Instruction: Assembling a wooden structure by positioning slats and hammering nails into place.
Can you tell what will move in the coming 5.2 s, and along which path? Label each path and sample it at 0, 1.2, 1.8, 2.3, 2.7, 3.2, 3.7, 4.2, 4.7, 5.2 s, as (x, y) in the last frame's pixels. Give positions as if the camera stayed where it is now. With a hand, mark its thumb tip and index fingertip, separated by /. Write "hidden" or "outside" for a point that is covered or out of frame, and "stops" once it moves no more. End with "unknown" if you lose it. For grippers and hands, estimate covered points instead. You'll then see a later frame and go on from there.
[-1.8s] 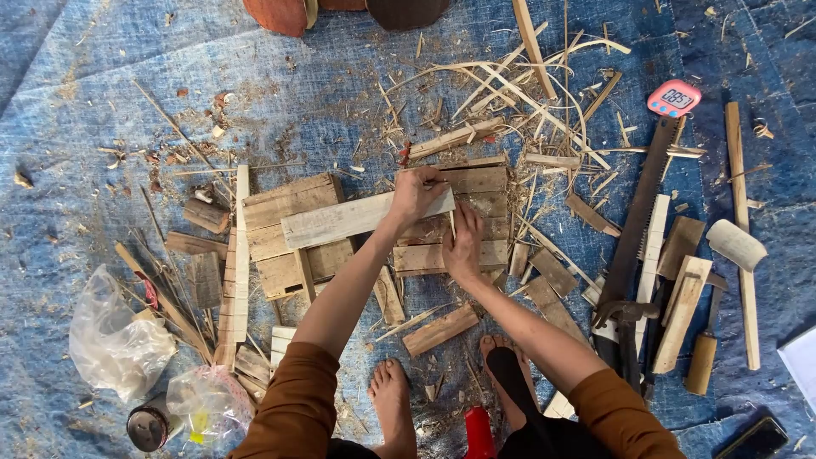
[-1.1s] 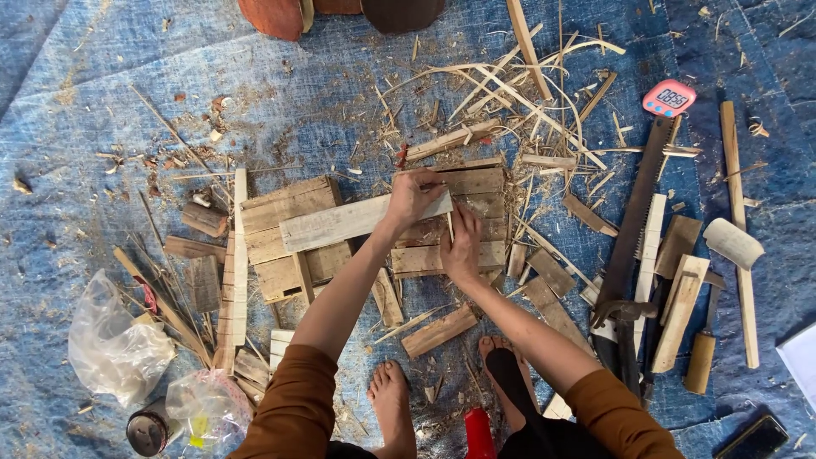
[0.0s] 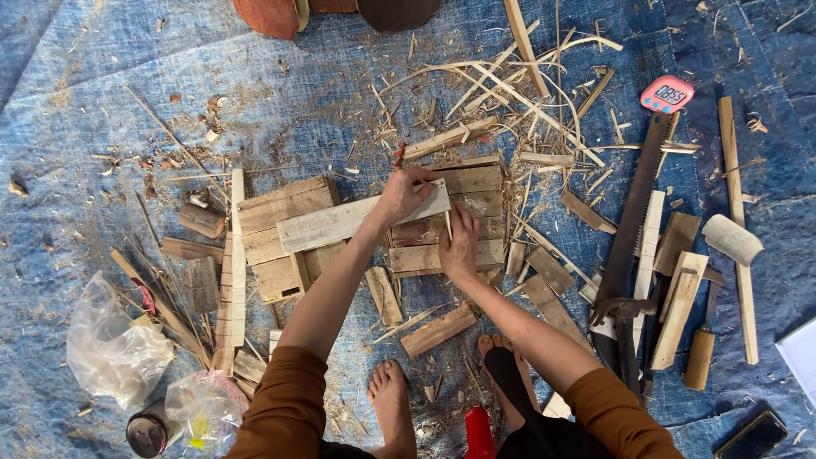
right hand: (445, 228)/(447, 201) (447, 228)/(448, 199) (440, 204)/(441, 187) (440, 203)/(442, 186) (439, 203)/(441, 188) (442, 203)/(443, 186) (440, 205)/(447, 188) (446, 227)/(447, 198) stops

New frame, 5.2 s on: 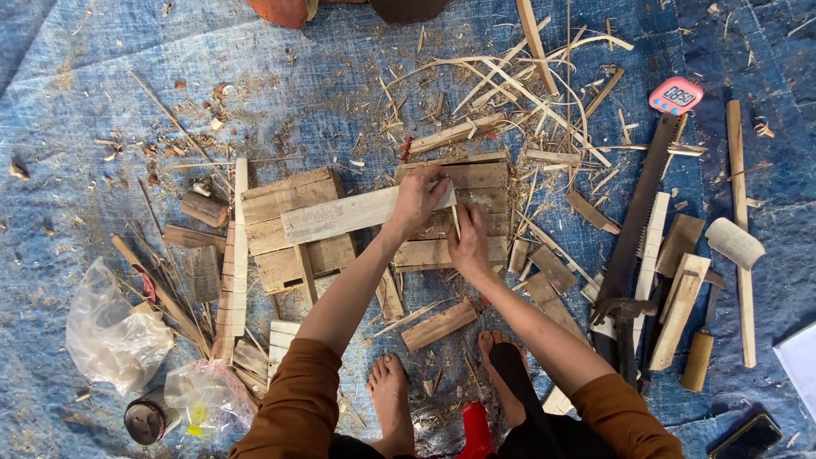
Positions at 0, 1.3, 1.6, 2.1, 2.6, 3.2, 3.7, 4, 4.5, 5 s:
short pale wooden slat: (456, 228) (460, 221) (461, 219) (462, 216) (485, 204) (495, 209) (493, 221) (480, 230) (457, 224) (473, 209)
right hand: (453, 224)/(455, 197) (456, 258)/(469, 220) (464, 254)/(467, 217) (460, 244)/(463, 215) (486, 215)/(509, 181) (510, 227)/(500, 205) (509, 219)/(493, 224) (482, 242)/(473, 220) (483, 217)/(467, 211) (463, 221)/(477, 195)

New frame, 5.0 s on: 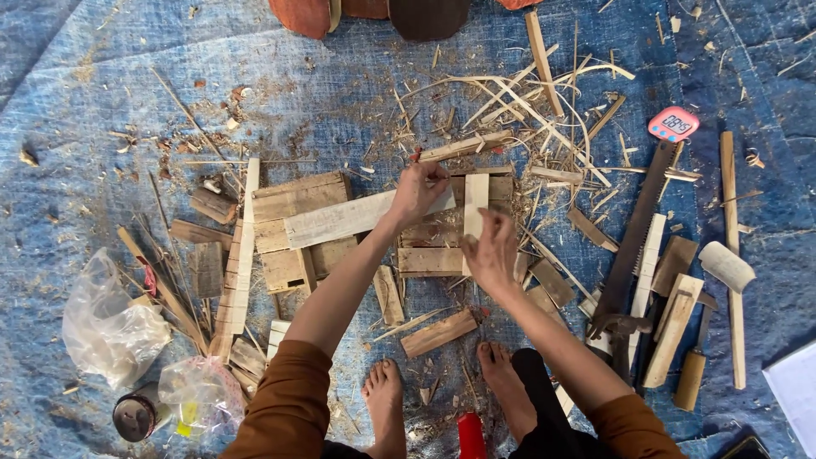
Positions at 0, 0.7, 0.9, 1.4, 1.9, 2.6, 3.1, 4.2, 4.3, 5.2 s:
short pale wooden slat: (476, 221) (463, 220) (460, 223) (458, 230) stops
right hand: (465, 232)/(479, 207) (463, 242)/(468, 213) (459, 246)/(462, 210) (456, 247)/(458, 210) (456, 248)/(458, 213) (457, 247)/(457, 215) (457, 244)/(457, 213) (454, 236)/(457, 194) stops

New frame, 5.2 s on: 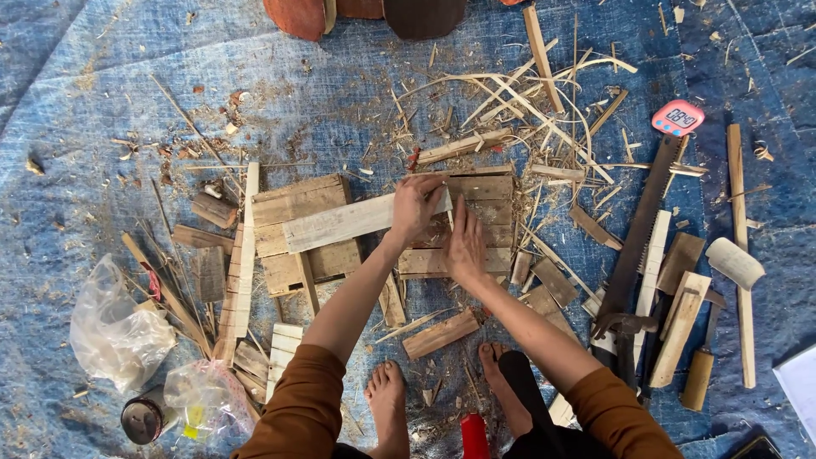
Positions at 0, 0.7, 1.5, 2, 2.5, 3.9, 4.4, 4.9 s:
short pale wooden slat: (453, 231) (454, 232) (454, 232) (455, 231) (457, 234) (467, 242) stops
claw hammer with black handle: (626, 354) (626, 354) (626, 354) (626, 354) (626, 354) (650, 369) (638, 363) (543, 248)
right hand: (450, 236)/(459, 193) (450, 238)/(455, 203) (453, 240)/(454, 202) (448, 240)/(455, 206) (455, 246)/(465, 217) (625, 333)/(659, 332) (627, 373)/(646, 364) (530, 255)/(543, 241)

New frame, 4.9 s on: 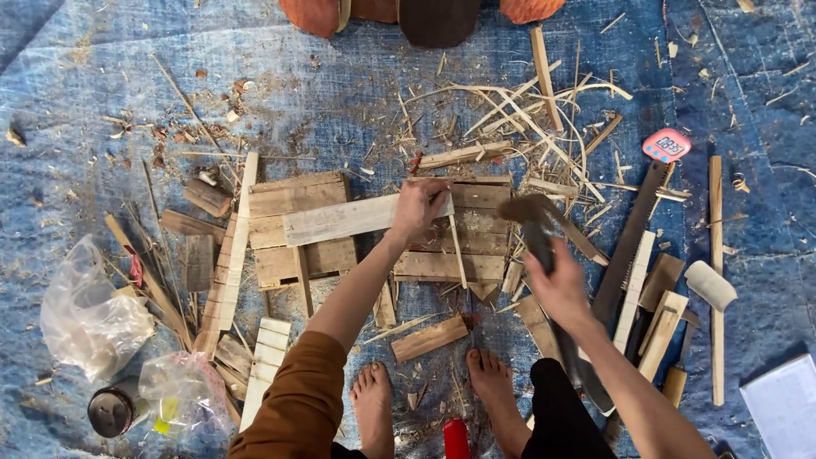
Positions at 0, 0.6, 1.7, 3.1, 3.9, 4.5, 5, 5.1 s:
claw hammer with black handle: (541, 249) (478, 228) (494, 244) (484, 232) (470, 224) (469, 217) (471, 209) (468, 207)
right hand: (523, 257)/(535, 243) (467, 224)/(475, 217) (478, 243)/(487, 241) (466, 234)/(477, 228) (458, 224)/(468, 218) (453, 219)/(466, 211) (458, 210)/(470, 206) (458, 209)/(471, 202)

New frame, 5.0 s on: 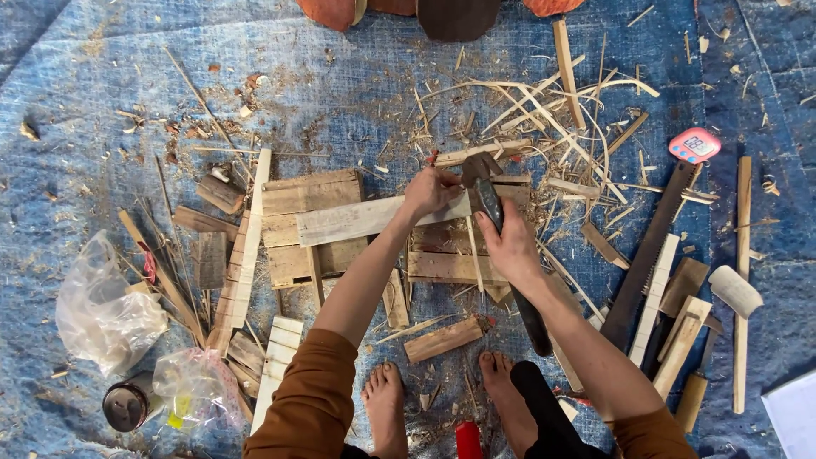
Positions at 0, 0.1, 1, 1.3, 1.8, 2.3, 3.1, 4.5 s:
claw hammer with black handle: (493, 214) (492, 213) (494, 215) (499, 217) (544, 268) (545, 278) stops
right hand: (479, 214)/(490, 210) (479, 213)/(492, 206) (478, 217)/(490, 210) (483, 217)/(493, 210) (537, 268)/(548, 254) (537, 279)/(550, 266) (469, 255)/(487, 224) (461, 234)/(465, 210)

